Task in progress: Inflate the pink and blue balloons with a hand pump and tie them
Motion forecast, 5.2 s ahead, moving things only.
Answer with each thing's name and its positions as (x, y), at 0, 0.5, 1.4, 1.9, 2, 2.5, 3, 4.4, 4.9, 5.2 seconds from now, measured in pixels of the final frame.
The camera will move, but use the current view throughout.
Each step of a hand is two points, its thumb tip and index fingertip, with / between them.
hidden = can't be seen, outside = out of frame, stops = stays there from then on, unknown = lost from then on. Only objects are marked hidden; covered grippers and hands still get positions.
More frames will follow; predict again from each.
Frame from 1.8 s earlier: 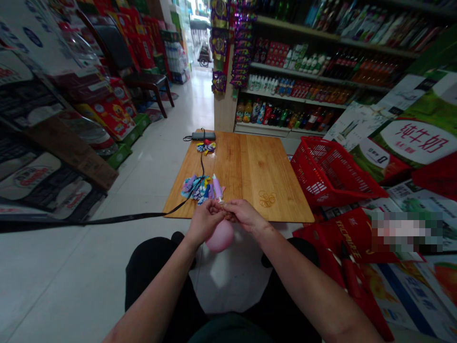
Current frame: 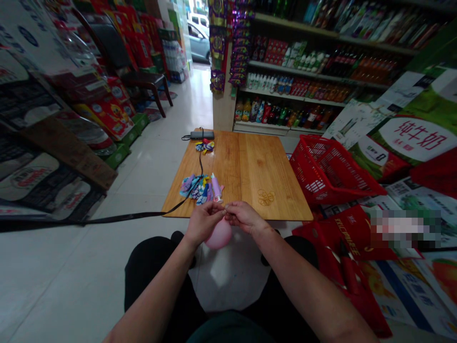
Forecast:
pink balloon: (218, 235) (218, 237) (227, 233) (242, 215) (248, 205) (305, 186) (350, 165) (328, 174) stops
left hand: (227, 211)/(224, 210) (227, 212)/(224, 210) (228, 207)/(224, 210) (245, 191)/(242, 194) (247, 187)/(243, 192) (306, 176)/(297, 180) (343, 161)/(334, 159) (271, 262)/(269, 264) (266, 262)/(265, 263) (259, 244)/(257, 244)
right hand: (223, 208)/(224, 210) (222, 209)/(223, 212) (229, 207)/(229, 214) (253, 202)/(253, 202) (261, 197)/(261, 198) (316, 185)/(316, 186) (356, 177)/(358, 176) unknown

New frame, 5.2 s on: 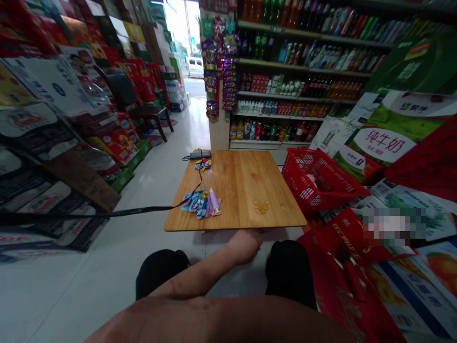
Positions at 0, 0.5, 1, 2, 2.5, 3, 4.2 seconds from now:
blue balloon with white pattern: hidden hidden hidden (228, 189) (232, 189) (210, 179) (213, 181)
purple hand pump: (214, 200) (214, 201) (217, 197) (245, 188) (242, 187) (234, 193) (232, 199)
left hand: (255, 248)/(254, 248) (205, 214)/(197, 211) (201, 204)/(202, 206) (226, 186)/(224, 187) (232, 191)/(236, 194) (213, 179)/(215, 180) (215, 180)/(218, 181)

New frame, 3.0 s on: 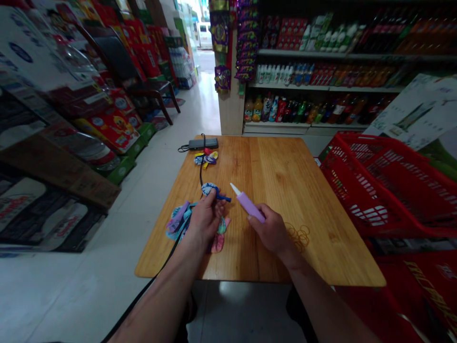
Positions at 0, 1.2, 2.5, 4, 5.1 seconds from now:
blue balloon with white pattern: (211, 191) (216, 194) (220, 194) (208, 185) (186, 187)
purple hand pump: (249, 206) (246, 216) (248, 214) (244, 195) (228, 189)
left hand: (215, 192)/(219, 192) (219, 192)/(224, 194) (235, 208)/(233, 202) (226, 190)/(228, 183) (210, 185)/(216, 182)
right hand: (251, 215)/(251, 213) (251, 224)/(250, 217) (252, 222)/(251, 216) (270, 199)/(269, 196) (279, 197)/(279, 192)

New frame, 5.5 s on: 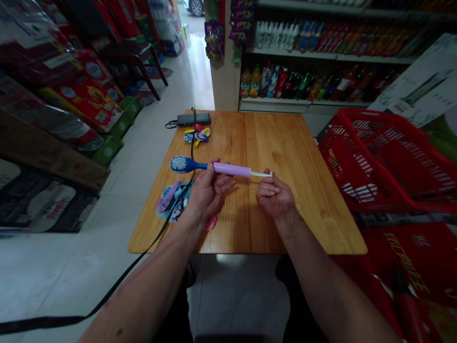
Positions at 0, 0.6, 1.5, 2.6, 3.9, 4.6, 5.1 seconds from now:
blue balloon with white pattern: (183, 164) (180, 168) (186, 176) (189, 180) (185, 173) (168, 169) (175, 171)
purple hand pump: (232, 171) (228, 171) (236, 179) (237, 180) (236, 179) (218, 170) (226, 174)
left hand: (211, 166)/(217, 162) (209, 167)/(216, 164) (219, 174)/(224, 168) (220, 175)/(226, 171) (215, 172)/(220, 169) (205, 169)/(210, 165) (208, 169)/(213, 166)
right hand: (267, 178)/(269, 172) (272, 176)/(273, 170) (259, 182)/(260, 178) (262, 182)/(261, 178) (262, 182)/(262, 176) stops

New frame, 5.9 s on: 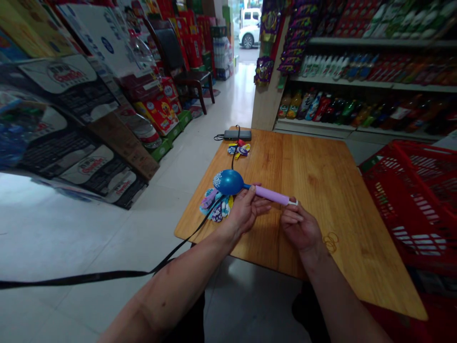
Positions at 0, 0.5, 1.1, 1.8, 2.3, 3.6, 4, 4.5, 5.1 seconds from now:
blue balloon with white pattern: (228, 182) (229, 179) (231, 178) (230, 181) (227, 176) (230, 177) (216, 174) (224, 173) (221, 173)
purple hand pump: (271, 195) (272, 192) (273, 194) (273, 193) (269, 190) (272, 194) (260, 184) (266, 187) (262, 185)
left hand: (256, 186)/(261, 184) (253, 183)/(257, 179) (255, 183)/(259, 181) (258, 186)/(262, 184) (253, 183)/(256, 180) (258, 186)/(262, 184) (249, 179)/(253, 178) stops
right hand: (295, 203)/(297, 198) (298, 199)/(300, 194) (299, 200)/(300, 196) (293, 201)/(295, 196) (300, 200)/(301, 196) (293, 201)/(294, 197) (305, 199)/(307, 195) stops

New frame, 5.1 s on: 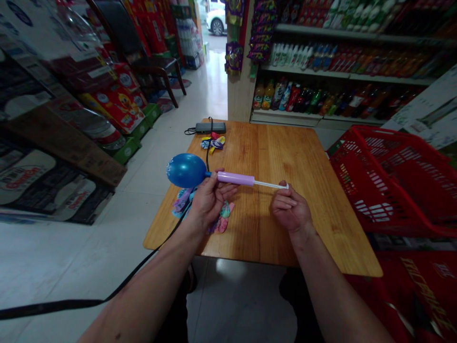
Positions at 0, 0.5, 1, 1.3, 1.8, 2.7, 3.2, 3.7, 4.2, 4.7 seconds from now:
blue balloon with white pattern: (187, 171) (190, 171) (194, 172) (197, 180) (190, 179) (193, 172) (194, 172) (195, 173) (193, 173) (190, 179)
purple hand pump: (236, 178) (240, 181) (245, 184) (248, 189) (245, 186) (245, 185) (247, 185) (247, 187) stops
left hand: (220, 174)/(226, 171) (222, 174)/(228, 172) (226, 176)/(231, 174) (229, 181)/(233, 178) (225, 179)/(229, 175) (226, 178)/(230, 175) (227, 178)/(232, 176) (230, 180)/(234, 178) stops
right hand: (281, 186)/(282, 184) (278, 187)/(279, 184) (276, 189)/(277, 185) (271, 191)/(272, 187) (274, 190)/(275, 187) (276, 190)/(277, 186) (273, 190)/(273, 186) (269, 190)/(269, 187) stops

